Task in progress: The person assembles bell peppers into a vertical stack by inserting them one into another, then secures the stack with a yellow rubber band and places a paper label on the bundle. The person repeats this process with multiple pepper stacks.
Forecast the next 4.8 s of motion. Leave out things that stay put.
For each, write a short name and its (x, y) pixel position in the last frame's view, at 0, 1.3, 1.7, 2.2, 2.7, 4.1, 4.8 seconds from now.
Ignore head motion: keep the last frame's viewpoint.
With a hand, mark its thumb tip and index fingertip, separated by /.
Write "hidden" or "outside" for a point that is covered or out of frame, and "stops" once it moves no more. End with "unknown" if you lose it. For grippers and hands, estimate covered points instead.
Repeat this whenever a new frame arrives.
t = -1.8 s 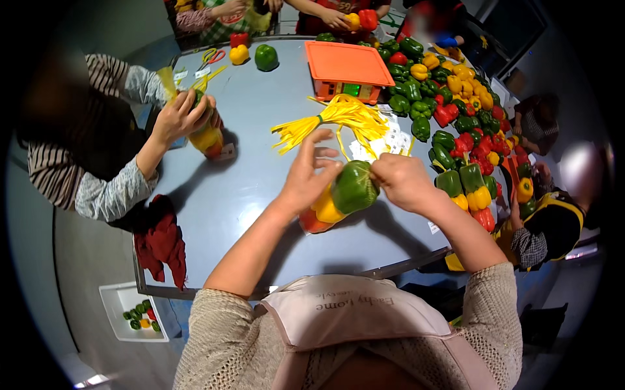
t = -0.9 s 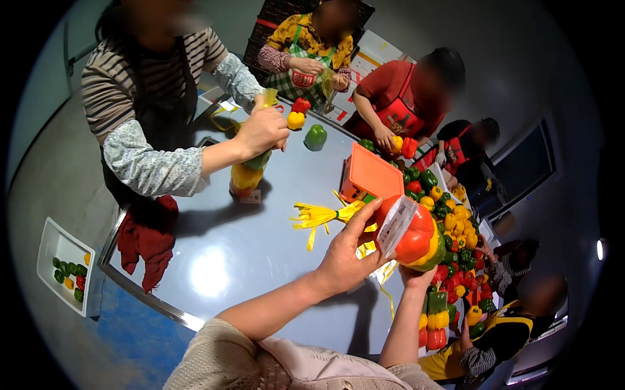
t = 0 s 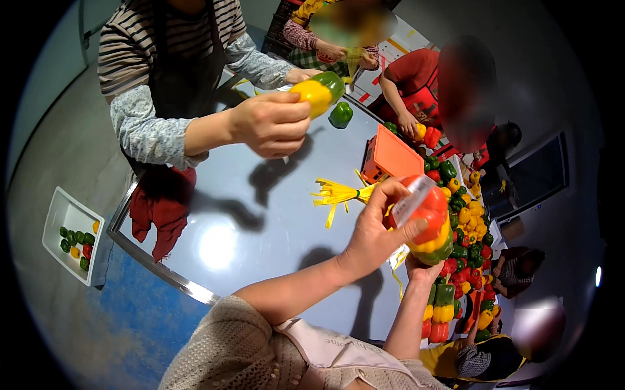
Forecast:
bagged stack of red, yellow and green peppers: (426, 222) (407, 216) (393, 248) (357, 273) (363, 280) (369, 290) (370, 285)
left hand: (420, 226)/(407, 194) (388, 211)/(384, 188) (381, 278)/(387, 264) (363, 264)/(372, 249) (371, 252)/(373, 246) (369, 269)/(372, 266) (370, 269)/(382, 267)
right hand: (444, 239)/(434, 227) (441, 251)/(439, 241) (406, 250)/(400, 253) (372, 258)/(365, 254) (388, 250)/(388, 244) (392, 267)/(396, 250) (384, 255)/(388, 250)

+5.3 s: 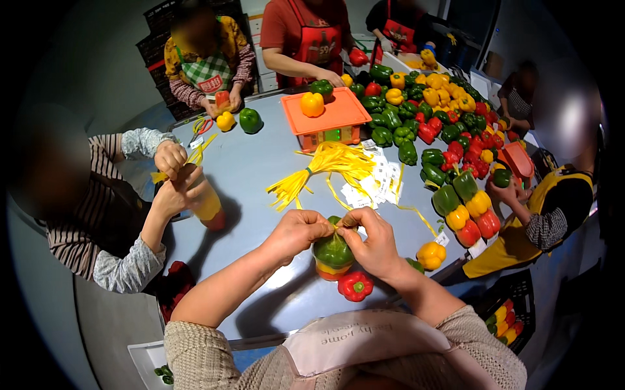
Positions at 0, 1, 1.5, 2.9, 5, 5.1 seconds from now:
bagged stack of red, yellow and green peppers: (333, 255) (333, 252) (330, 254) (320, 251) (328, 252) (328, 252)
left hand: (330, 227)/(330, 232) (321, 230)/(320, 230) (322, 231)/(321, 231) (314, 232)/(311, 229) (318, 236)/(320, 232) (319, 235)/(320, 232)
right hand: (345, 231)/(347, 222) (330, 226)/(328, 221) (329, 225)/(328, 219) (323, 228)/(315, 219) (323, 215)/(323, 208) (323, 215)/(323, 208)

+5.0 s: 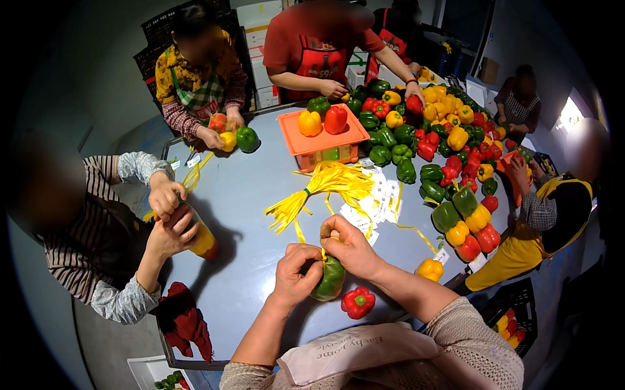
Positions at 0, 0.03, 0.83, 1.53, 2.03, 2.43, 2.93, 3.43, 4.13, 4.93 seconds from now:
bagged stack of red, yellow and green peppers: (328, 279) (328, 279) (332, 277) (332, 276) (328, 266) (316, 263) (329, 270) (398, 270) (462, 277) (460, 274)
left hand: (318, 263)/(320, 260) (319, 262)/(320, 259) (326, 260)/(321, 259) (328, 261)/(326, 250) (343, 292)/(309, 244) (329, 280)/(305, 250) (318, 272)/(312, 250) (326, 285)/(327, 274) (296, 281)/(298, 283) (295, 283)/(297, 284)
right hand: (322, 242)/(322, 235) (323, 242)/(322, 236) (331, 236)/(332, 227) (333, 231)/(334, 223) (344, 226)/(341, 220) (343, 251)/(341, 230) (331, 290)/(331, 246) (412, 283)/(392, 258) (469, 286)/(467, 272) (461, 280)/(468, 267)

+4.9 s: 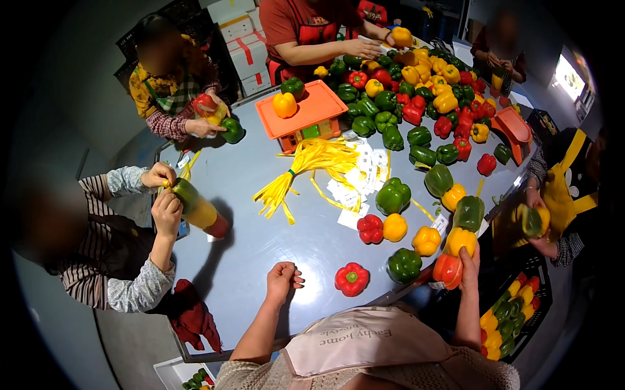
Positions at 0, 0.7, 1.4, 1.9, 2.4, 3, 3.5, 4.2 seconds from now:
bagged stack of red, yellow and green peppers: (460, 242) (466, 238) (476, 214) (477, 208) (483, 210) (488, 215) (478, 210) (467, 205)
right hand: (462, 248)/(469, 233) (458, 246)/(475, 231) (471, 218)/(488, 209) (476, 220)/(482, 200) (488, 223)/(484, 203) (498, 232)/(479, 210) (484, 218)/(482, 206) (467, 204)/(480, 190)

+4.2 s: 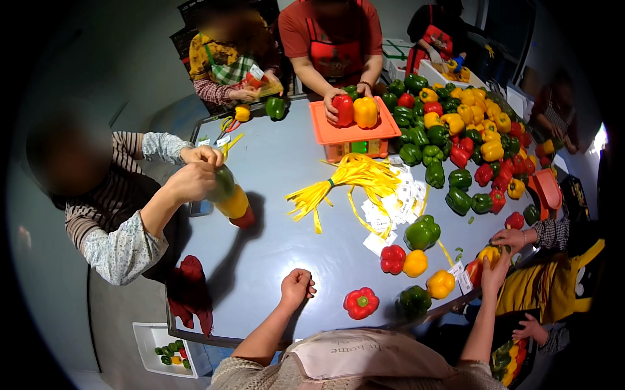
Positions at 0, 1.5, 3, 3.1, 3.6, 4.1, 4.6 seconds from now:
bagged stack of red, yellow and green peppers: (488, 258) (502, 254) stops
red bell pepper with green stem: (361, 303) (361, 303) (361, 303) (362, 303) (374, 297) (366, 294) (356, 291)
dark green bell pepper: (413, 302) (413, 302) (413, 302) (413, 302) (417, 303) (412, 300) (363, 286)
left hand: (309, 273)/(310, 276) (313, 256)/(314, 252) (348, 304)/(347, 274) (358, 320)/(360, 281) (371, 316)/(374, 278) (361, 314)/(364, 274) (354, 311)/(352, 271)
right hand: (488, 258)/(504, 247) (388, 308)/(390, 297) (374, 319)/(383, 297) (370, 321)/(377, 299) (428, 312)/(435, 296) (390, 319)/(410, 289) (435, 298)/(452, 272)

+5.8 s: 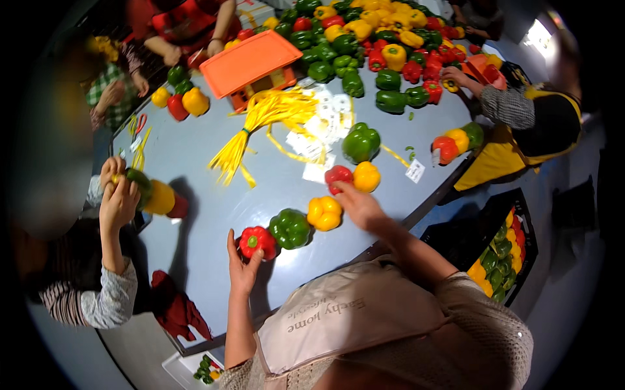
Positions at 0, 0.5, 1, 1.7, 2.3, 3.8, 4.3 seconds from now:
red bell pepper with green stem: (257, 244) (258, 242) (273, 244) (280, 243) (279, 243) (268, 232) (268, 232)
lobed yellow bell pepper: (324, 213) (325, 211) (340, 215) (342, 214) (342, 217) (347, 230) (347, 230)
left hand: (261, 250)/(232, 231) (253, 244)/(244, 231) (274, 244)/(263, 231) (292, 259)/(269, 222) (290, 260)/(269, 222) (364, 192)/(354, 165) (376, 193)/(374, 164)
right hand: (340, 197)/(338, 185) (333, 234)/(334, 190) (348, 238)/(352, 198) (345, 236)/(345, 194) (344, 239)/(348, 197) (355, 162)/(366, 136) (356, 153)/(359, 117)

